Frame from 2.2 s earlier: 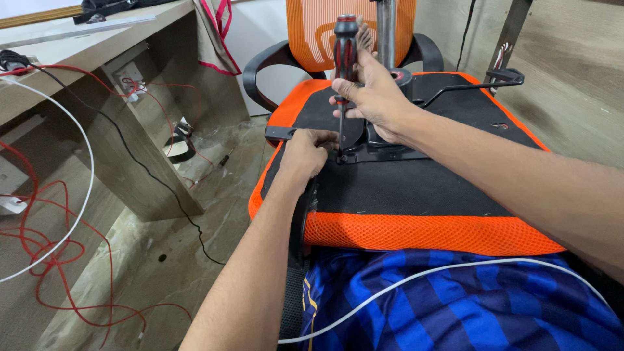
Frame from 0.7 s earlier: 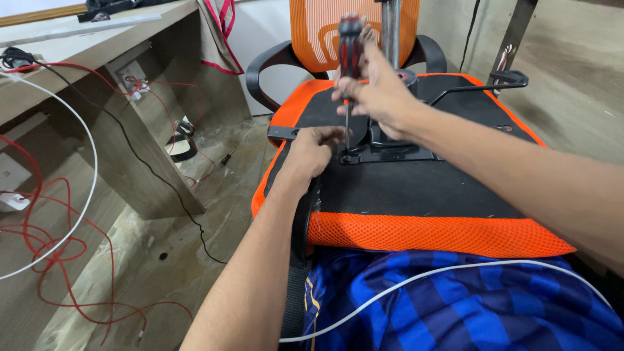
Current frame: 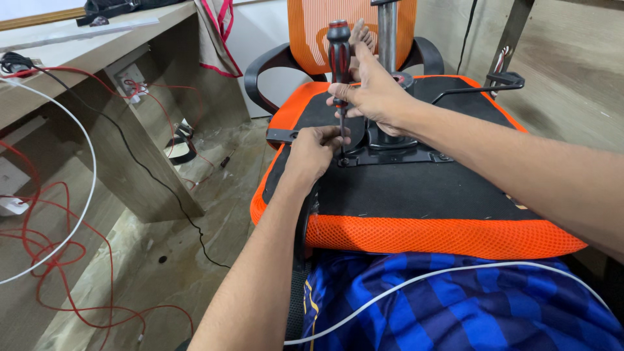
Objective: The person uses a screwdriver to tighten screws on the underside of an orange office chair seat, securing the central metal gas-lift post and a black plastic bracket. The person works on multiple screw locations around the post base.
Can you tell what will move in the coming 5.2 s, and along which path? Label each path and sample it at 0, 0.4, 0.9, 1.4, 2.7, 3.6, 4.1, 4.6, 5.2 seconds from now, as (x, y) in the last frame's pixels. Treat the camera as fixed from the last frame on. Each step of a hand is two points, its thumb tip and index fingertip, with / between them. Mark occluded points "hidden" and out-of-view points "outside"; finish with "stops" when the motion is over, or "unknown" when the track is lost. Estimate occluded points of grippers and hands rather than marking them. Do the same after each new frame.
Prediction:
red and black screwdriver: (340, 86) (342, 84) (341, 82) (339, 85) (337, 90) (346, 83) (358, 75) (342, 82) (335, 81)
left hand: (339, 140)/(344, 132) (339, 144)/(345, 136) (339, 141)/(346, 138) (343, 140)/(342, 136) (339, 143)/(345, 141) (347, 141)/(343, 139) (356, 136)/(353, 134) (339, 147)/(338, 139) (295, 178)/(289, 196)
right hand: (333, 89)/(348, 35) (333, 90)/(341, 43) (330, 88)/(334, 51) (332, 74)/(327, 54) (330, 77)/(330, 76) (337, 76)/(338, 59) (355, 59)/(349, 47) (332, 84)/(342, 45) (321, 80)/(358, 24)

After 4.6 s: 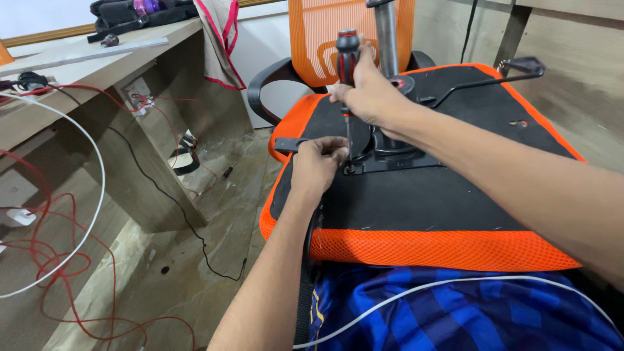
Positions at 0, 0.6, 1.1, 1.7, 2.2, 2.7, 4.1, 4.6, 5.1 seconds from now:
red and black screwdriver: (347, 90) (340, 88) (361, 85) (370, 85) (382, 76) (393, 78) (355, 94) (353, 95) (365, 92)
left hand: (344, 153)/(343, 146) (299, 184)/(294, 202) (308, 181)/(294, 195) (310, 176)/(280, 188) (371, 153)/(371, 134) (364, 173)/(358, 139) (361, 152)/(352, 152) (358, 143)/(364, 140) (365, 146)/(367, 145)
right hand: (338, 91)/(348, 54) (327, 88)/(363, 33) (348, 78)/(356, 53) (358, 74)/(364, 52) (372, 65)/(375, 45) (384, 62)/(388, 45) (355, 80)/(347, 66) (358, 77)/(346, 73) (348, 80)/(350, 70)

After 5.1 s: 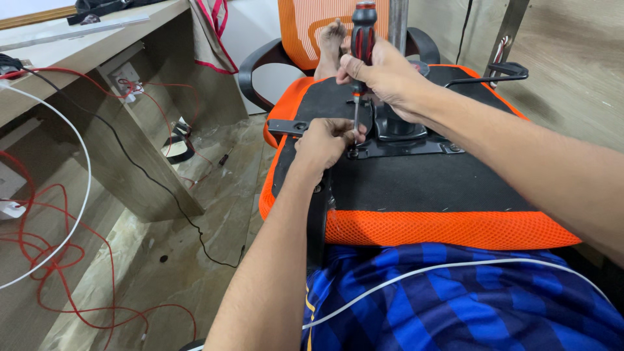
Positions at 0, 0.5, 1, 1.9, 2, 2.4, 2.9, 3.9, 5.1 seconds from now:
left hand: (360, 132)/(363, 131) (355, 131)/(360, 130) (355, 129)/(362, 127) (358, 131)/(358, 128) (357, 131)/(361, 128) (359, 136)/(349, 137) (360, 133)/(351, 132) (358, 129)/(359, 130) (362, 132)/(351, 136)
right hand: (341, 61)/(343, 51) (350, 63)/(344, 58) (354, 66)/(345, 51) (346, 69)/(347, 48) (348, 62)/(342, 55) (349, 73)/(352, 43) (351, 71)/(351, 48) (351, 78)/(342, 62) (342, 73)/(353, 49)

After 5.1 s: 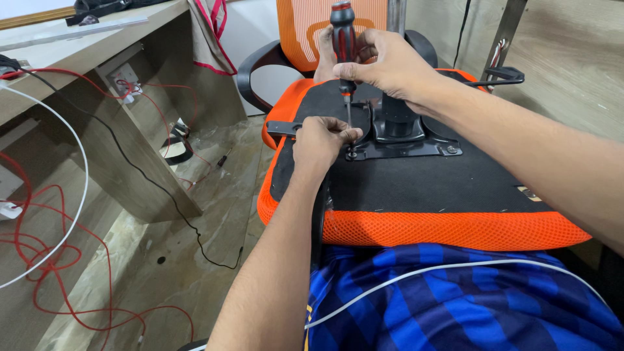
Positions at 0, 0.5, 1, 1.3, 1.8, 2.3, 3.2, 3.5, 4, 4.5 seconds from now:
red and black screwdriver: (346, 75) (354, 72) (354, 72) (347, 75) (341, 74) (352, 73) (315, 68) stops
small metal screw: (352, 154) (352, 154) (352, 154) (352, 154) (352, 154) (352, 154) (351, 153) (349, 153) (358, 147) (367, 140)
left hand: (360, 135)/(349, 139) (358, 134)/(350, 137) (355, 135)/(347, 134) (356, 132)/(351, 131) (347, 120)/(353, 117) (356, 125)/(359, 122) (327, 117)/(332, 118) stops
right hand: (339, 76)/(350, 52) (341, 81)/(349, 63) (344, 80)/(350, 54) (341, 79)/(341, 58) (341, 85)/(335, 65) (346, 81)/(336, 52) (355, 150)/(363, 146) (352, 155)/(362, 147) (358, 136)/(353, 135) (367, 147)/(351, 147)

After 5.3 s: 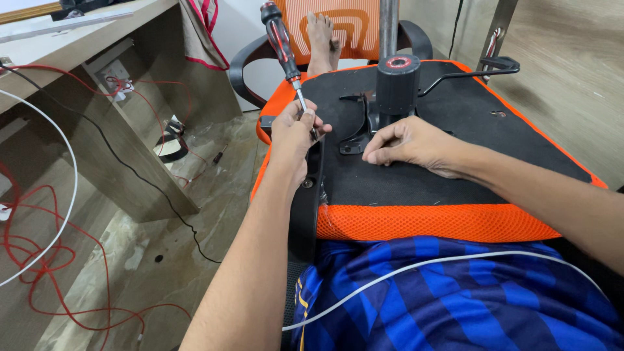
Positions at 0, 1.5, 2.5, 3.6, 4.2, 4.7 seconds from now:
red and black screwdriver: (290, 68) (292, 70) (298, 71) (299, 72) (323, 64) (340, 66)
small metal screw: (368, 159) (379, 160) (390, 161) (389, 157) (385, 158) (384, 163)
left hand: (311, 109)/(315, 108) (314, 110)/(319, 108) (317, 113)/(322, 109) (317, 112)/(323, 109) (334, 109)/(340, 108) (350, 116)/(355, 116)
right hand: (371, 160)/(366, 159) (378, 167)/(374, 157) (394, 169)/(386, 159) (394, 168)/(392, 153) (392, 170)/(381, 155) (391, 166)/(380, 159)

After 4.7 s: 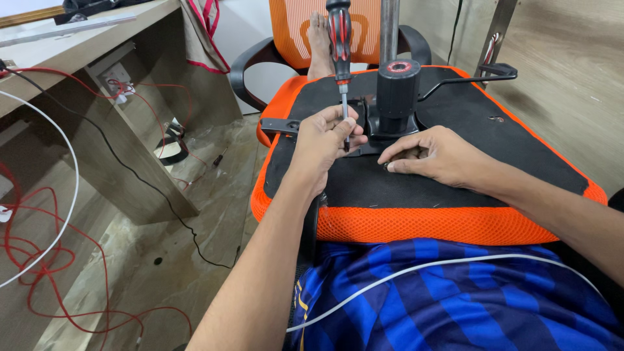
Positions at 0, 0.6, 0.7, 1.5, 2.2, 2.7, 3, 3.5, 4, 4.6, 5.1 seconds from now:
red and black screwdriver: (342, 70) (347, 72) (341, 75) (296, 88) (291, 91) (292, 89) (298, 92) (301, 90) (303, 89) (294, 89) (312, 91)
left hand: (352, 119)/(357, 119) (355, 136)/(359, 129) (337, 147)/(342, 140) (305, 163)/(317, 147) (310, 161)/(310, 154) (311, 162)/(322, 160) (304, 157)/(316, 151) (282, 166)/(295, 180) (285, 173)/(295, 183) (288, 166)/(298, 178) (313, 194)/(287, 173)
right hand: (393, 169)/(382, 162) (342, 86)/(337, 84) (334, 90)/(327, 85) (294, 112)/(289, 82) (286, 86)/(281, 61) (279, 98)/(282, 69) (282, 94)/(280, 77) (285, 77)/(281, 58) (272, 53)/(279, 65) (275, 32)/(271, 40) (298, 43)/(294, 44)

